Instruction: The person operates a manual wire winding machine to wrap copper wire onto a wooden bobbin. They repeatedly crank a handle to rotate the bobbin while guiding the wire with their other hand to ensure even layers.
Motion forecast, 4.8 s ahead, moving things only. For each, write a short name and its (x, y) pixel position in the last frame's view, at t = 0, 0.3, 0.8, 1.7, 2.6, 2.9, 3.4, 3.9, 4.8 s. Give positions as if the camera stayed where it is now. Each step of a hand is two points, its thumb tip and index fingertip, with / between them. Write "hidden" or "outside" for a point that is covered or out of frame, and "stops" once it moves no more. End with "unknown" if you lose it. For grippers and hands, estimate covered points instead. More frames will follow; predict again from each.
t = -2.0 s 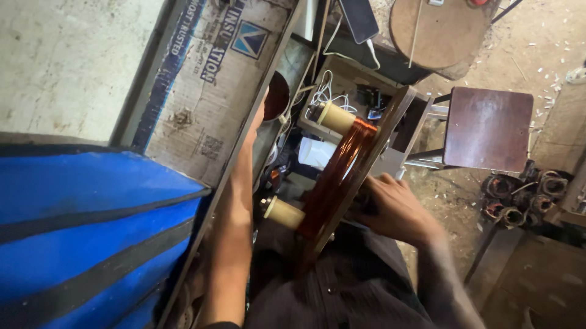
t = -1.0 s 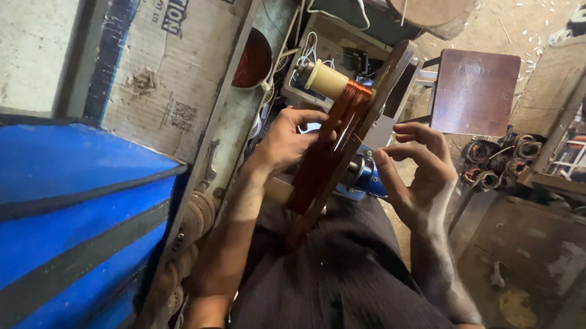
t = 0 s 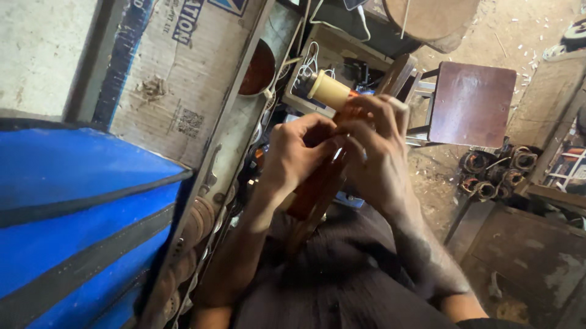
wooden winding bobbin with copper coil: (334, 160) (332, 154) (330, 156) (341, 161) (328, 168) (334, 180) (353, 160) (339, 152) (355, 129)
winding machine crank handle: hidden hidden hidden hidden (380, 213) (380, 213) (384, 214) (389, 215) (381, 196)
left hand: (338, 139)/(334, 127) (326, 130)/(329, 126) (330, 134)/(333, 126) (347, 150)/(344, 141) (289, 221)/(301, 214) (308, 249)/(313, 226) (257, 259)/(257, 267) (260, 253)/(258, 258) (258, 252)/(258, 260)
right hand: (341, 138)/(343, 128) (345, 141)/(348, 132) (340, 136)/(347, 118) (357, 148)/(362, 138) (359, 99)/(355, 106) (427, 157)/(422, 145) (354, 213)/(389, 201) (396, 217)/(394, 222) (385, 195)/(383, 194)

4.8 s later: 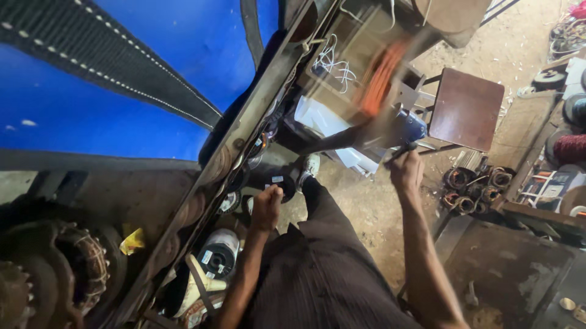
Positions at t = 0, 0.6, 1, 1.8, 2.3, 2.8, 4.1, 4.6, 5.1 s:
wooden winding bobbin with copper coil: (385, 84) (374, 86) (376, 82) (377, 83) (373, 85) (377, 87) (372, 85) (373, 82) (377, 84)
winding machine crank handle: (399, 154) (435, 119) (399, 165) (400, 168) (425, 130) (442, 145) (399, 167) (421, 135) (442, 145)
left hand: (280, 187)/(276, 200) (283, 181)/(286, 186) (282, 182)/(283, 191) (283, 179)/(283, 192) (283, 178)/(286, 188) (286, 178)/(283, 192) (283, 179)/(280, 194) (285, 177)/(286, 189) (284, 177)/(282, 192)
right hand: (404, 151)/(402, 151) (478, 86)/(463, 100) (417, 157)/(411, 159) (418, 162)/(413, 162) (440, 101)/(437, 107) (494, 120)/(479, 124) (416, 160)/(410, 163) (435, 103)/(427, 109) (486, 118)/(472, 122)

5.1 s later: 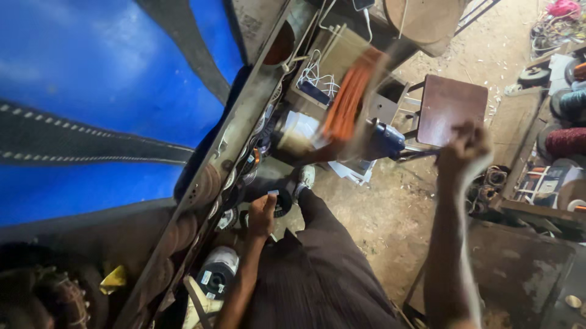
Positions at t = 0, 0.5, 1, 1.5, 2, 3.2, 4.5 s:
winding machine crank handle: (423, 154) (384, 176) (409, 129) (422, 161) (383, 170) (421, 133) (401, 173)
right hand: (462, 126)/(450, 130) (392, 169)/(386, 173) (422, 112)/(416, 119) (454, 144)/(438, 149) (390, 164)/(385, 168) (459, 108)/(446, 116) (442, 164)/(431, 169)

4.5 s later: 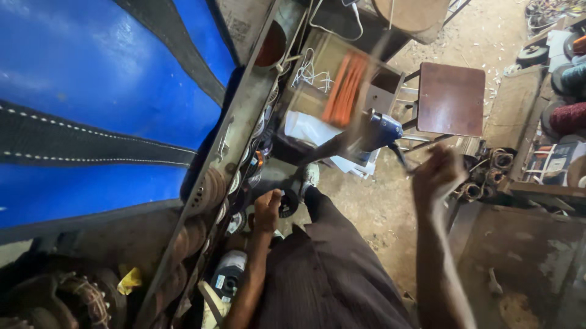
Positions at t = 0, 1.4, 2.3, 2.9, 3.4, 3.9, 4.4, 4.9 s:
wooden winding bobbin with copper coil: (350, 91) (352, 93) (345, 95) (349, 94) (354, 99) (348, 101) (344, 105) (340, 102)
winding machine crank handle: (402, 160) (386, 166) (395, 166) (384, 158) (414, 121) (395, 168) (400, 135) (416, 141)
right hand: (442, 147)/(431, 153) (396, 157)/(391, 159) (425, 151)/(415, 156) (390, 144)/(389, 147) (451, 88)/(441, 96) (416, 158)/(406, 161) (400, 115)/(400, 119) (461, 110)/(446, 116)

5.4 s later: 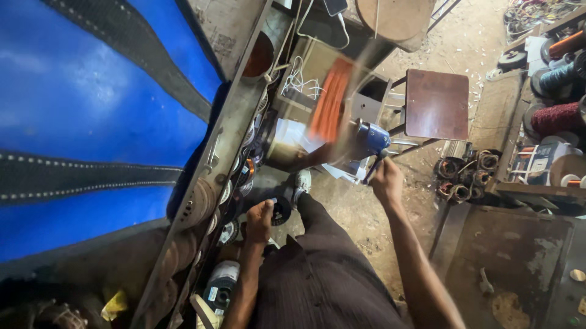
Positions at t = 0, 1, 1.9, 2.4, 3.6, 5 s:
winding machine crank handle: (374, 169) (383, 176) (393, 167) (379, 156) (378, 175) (385, 166)
left hand: (268, 201)/(267, 217) (269, 202)/(267, 216) (269, 202)/(269, 214) (271, 202)/(272, 215) (269, 199)/(265, 215) (288, 165)/(280, 183)
right hand: (376, 162)/(373, 165) (411, 166)/(399, 173) (428, 145)/(415, 152) (379, 145)/(377, 145) (402, 159)/(391, 168) (394, 134)/(386, 139)

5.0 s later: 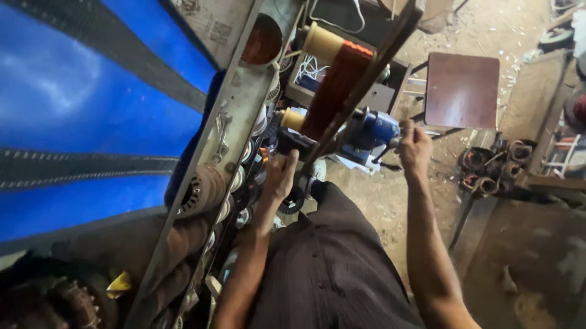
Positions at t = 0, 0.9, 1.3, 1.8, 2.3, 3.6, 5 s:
wooden winding bobbin with copper coil: (343, 90) (338, 99) (338, 93) (338, 93) (344, 88) (335, 102) (333, 98)
winding machine crank handle: (392, 157) (383, 141) hidden hidden hidden hidden hidden
left hand: (294, 154)/(286, 172) (248, 94)/(268, 104) (264, 76)/(277, 77) (286, 58)/(295, 50) (326, 48)/(330, 40) (327, 75)/(336, 66) (329, 70)/(335, 68)
right hand: (408, 124)/(400, 129) outside/(401, 4) (290, 13)/(289, 7) (277, 25)/(276, 22) (386, 29)/(386, 30) (352, 43)/(354, 31) (350, 58)/(344, 45)

